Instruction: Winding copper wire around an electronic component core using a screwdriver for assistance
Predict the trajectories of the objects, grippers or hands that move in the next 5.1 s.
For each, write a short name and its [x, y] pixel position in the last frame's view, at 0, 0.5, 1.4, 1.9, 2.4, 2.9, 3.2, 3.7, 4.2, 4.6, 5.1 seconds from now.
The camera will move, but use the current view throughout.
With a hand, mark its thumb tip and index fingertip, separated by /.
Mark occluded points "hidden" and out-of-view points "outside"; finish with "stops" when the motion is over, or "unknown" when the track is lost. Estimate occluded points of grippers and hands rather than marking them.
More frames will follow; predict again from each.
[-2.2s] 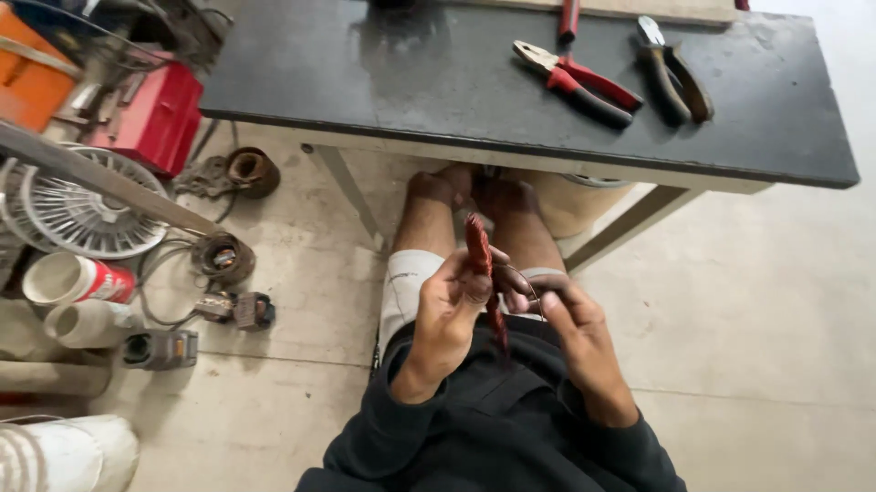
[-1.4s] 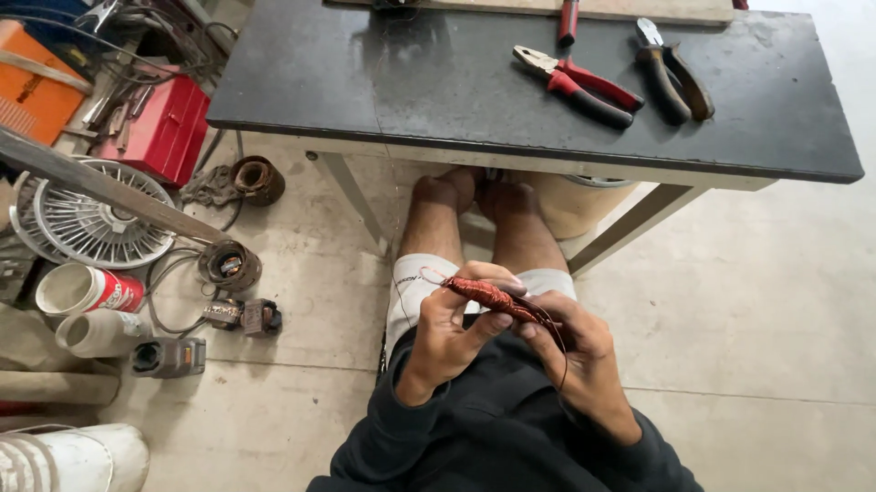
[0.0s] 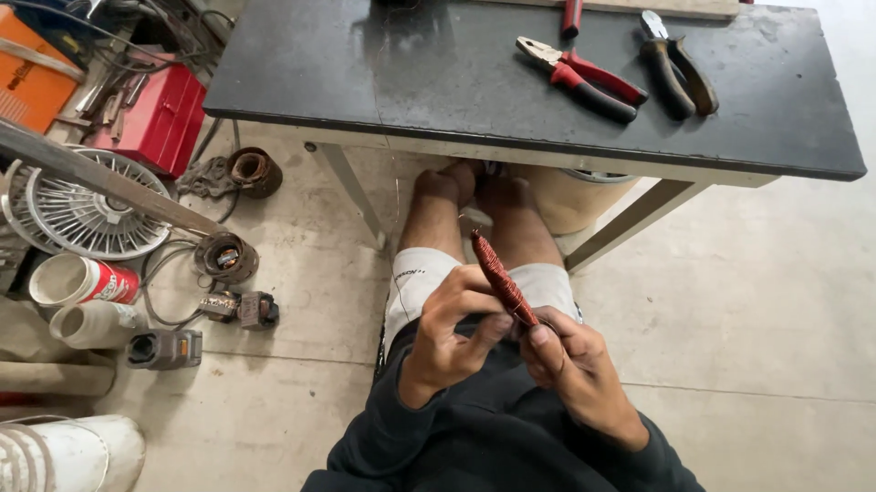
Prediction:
copper wire bundle: [524, 312] [522, 308] [388, 281] [477, 298] [477, 290] [510, 278] [522, 267] [512, 269] [514, 257] [497, 278] [512, 296]
left hand: [514, 325]/[509, 311] [515, 316]/[506, 300] [398, 283]/[398, 269] [478, 293]/[488, 285] [485, 293]/[489, 278] [503, 289]/[503, 271] [533, 377]/[527, 316] [467, 250]/[475, 251] [480, 315]/[482, 312] [465, 301]/[461, 261] [506, 297]/[512, 284]
right hand: [535, 331]/[511, 328] [552, 331]/[521, 367] [545, 292]/[535, 259] [512, 322]/[512, 285] [502, 324]/[503, 296] [527, 319]/[530, 303] [530, 304]/[546, 288] [523, 284]/[536, 280] [522, 286]/[542, 276] [508, 296]/[524, 294] [518, 323]/[516, 291]

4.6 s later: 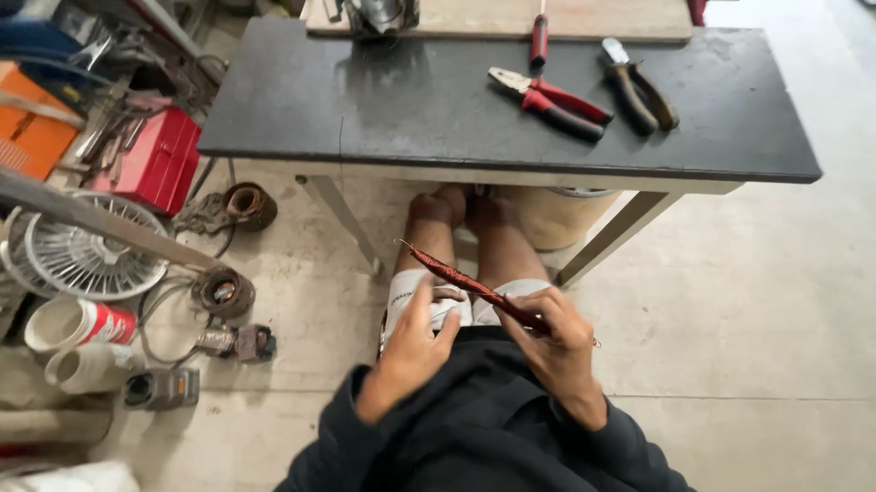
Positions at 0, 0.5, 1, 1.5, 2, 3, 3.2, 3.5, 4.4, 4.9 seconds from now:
copper wire bundle: [482, 291] [497, 308] [507, 314] [507, 321] [508, 326] [492, 329] [490, 329] [487, 325] [490, 339] [484, 331]
left hand: [454, 315]/[447, 276] [490, 309]/[496, 295] [494, 341]/[477, 350] [497, 347]/[490, 308] [499, 336]/[507, 324] [491, 337]/[492, 318] [484, 337]/[487, 315] [483, 330]/[481, 310] stops
right hand: [494, 307]/[509, 305] [505, 334]/[501, 302] [508, 333]/[521, 303] [514, 343]/[519, 319] [519, 337]/[500, 334] [495, 354]/[484, 333] [491, 352]/[481, 325] [485, 346]/[484, 320] [504, 332]/[498, 358] [499, 331]/[497, 360]

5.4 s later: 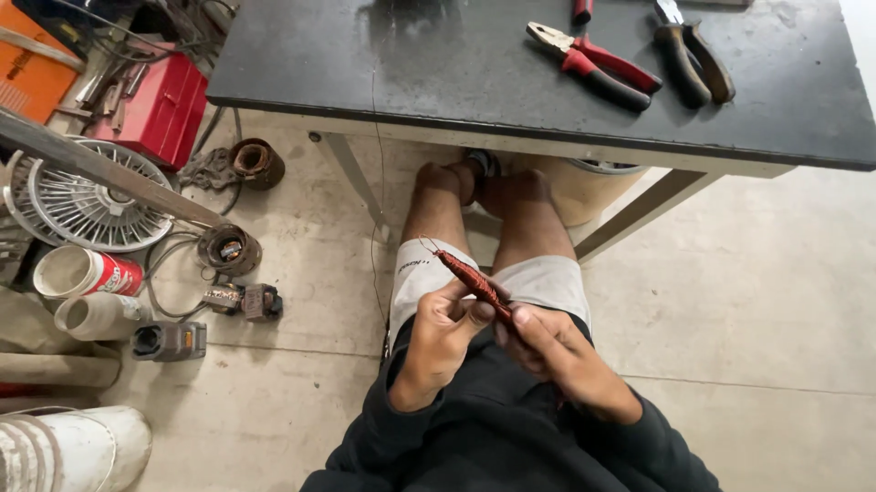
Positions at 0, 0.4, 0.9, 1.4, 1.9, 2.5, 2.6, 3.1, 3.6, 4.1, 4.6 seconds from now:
copper wire bundle: [504, 313] [498, 298] [496, 294] [508, 311] [500, 298] [505, 317] [505, 316] [509, 315] [504, 308] [504, 315] [509, 317]
left hand: [494, 310]/[503, 294] [490, 292]/[497, 277] [485, 284]/[496, 273] [491, 293]/[504, 280] [498, 291]/[495, 282] [494, 299]/[514, 295] [495, 301]/[509, 292] [493, 302]/[489, 292] [495, 300]/[496, 288] [494, 305]/[491, 290] [494, 310]/[514, 295]
right hand: [519, 313]/[503, 344] [508, 296]/[516, 336] [506, 303]/[501, 320] [521, 290]/[510, 326] [513, 299]/[494, 324] [519, 308]/[530, 350] [522, 299]/[517, 340] [521, 305]/[509, 337] [518, 302]/[495, 324] [523, 310]/[502, 342] [520, 312]/[529, 344]

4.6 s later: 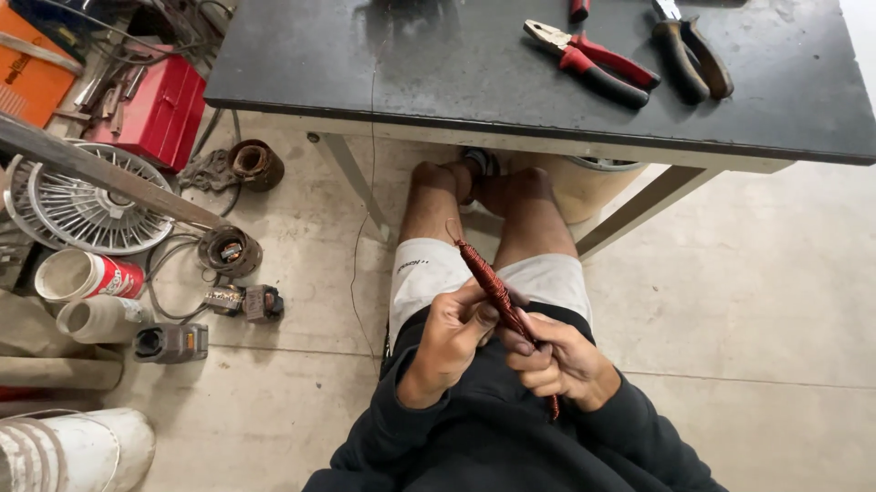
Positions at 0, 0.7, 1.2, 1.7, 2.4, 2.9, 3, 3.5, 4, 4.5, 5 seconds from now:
copper wire bundle: [513, 318] [514, 319] [509, 308] [513, 312] [509, 298] [516, 324] [514, 323] [504, 302] [511, 315] [505, 298] [506, 310]
left hand: [498, 311]/[517, 297] [497, 310]/[497, 296] [505, 309]/[502, 286] [502, 306]/[495, 300] [504, 303]/[501, 286] [499, 308]/[506, 301] [498, 309]/[514, 296] [499, 301]/[500, 289] [495, 301]/[508, 296] [500, 295]/[505, 287] [491, 290]/[505, 282]
right hand: [524, 314]/[533, 345] [523, 309]/[527, 341] [522, 311]/[495, 313] [530, 309]/[514, 338] [517, 316]/[499, 305] [523, 312]/[532, 345] [521, 312]/[535, 345] [518, 312]/[497, 326] [523, 314]/[530, 345] [516, 308]/[501, 316] [521, 299]/[495, 322]

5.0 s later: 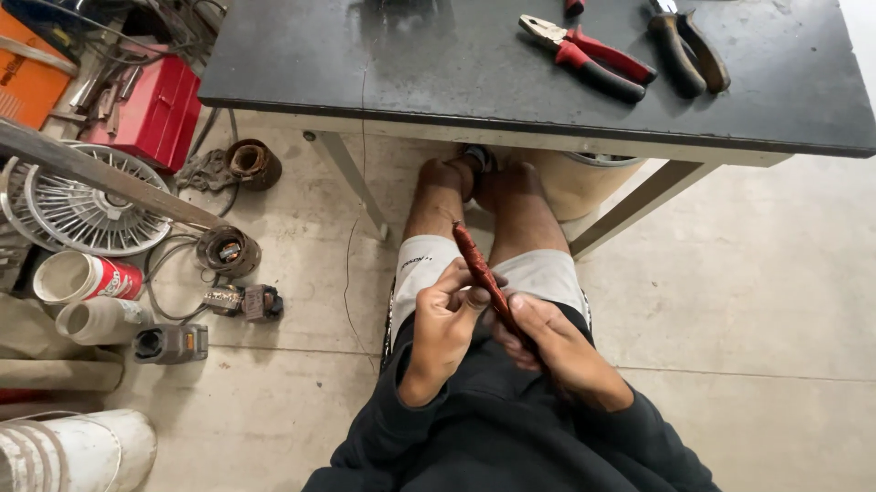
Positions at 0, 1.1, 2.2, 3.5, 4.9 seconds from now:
right hand: [517, 296]/[492, 320] [512, 314]/[508, 341] [522, 310]/[524, 346] [523, 304]/[514, 342] [526, 297]/[514, 336]

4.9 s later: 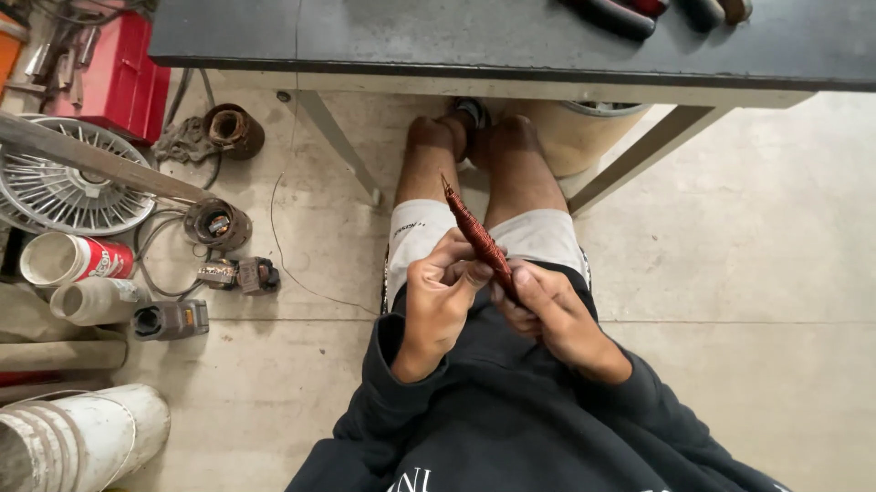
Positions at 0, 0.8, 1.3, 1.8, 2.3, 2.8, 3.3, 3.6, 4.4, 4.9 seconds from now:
right hand: [521, 263]/[509, 304] [511, 270]/[488, 267] [516, 275]/[521, 310] [506, 274]/[483, 270] [522, 268]/[517, 309] [514, 268]/[490, 260] [519, 271]/[521, 308] [522, 275]/[532, 311] [526, 268]/[533, 308] [531, 273]/[536, 309]

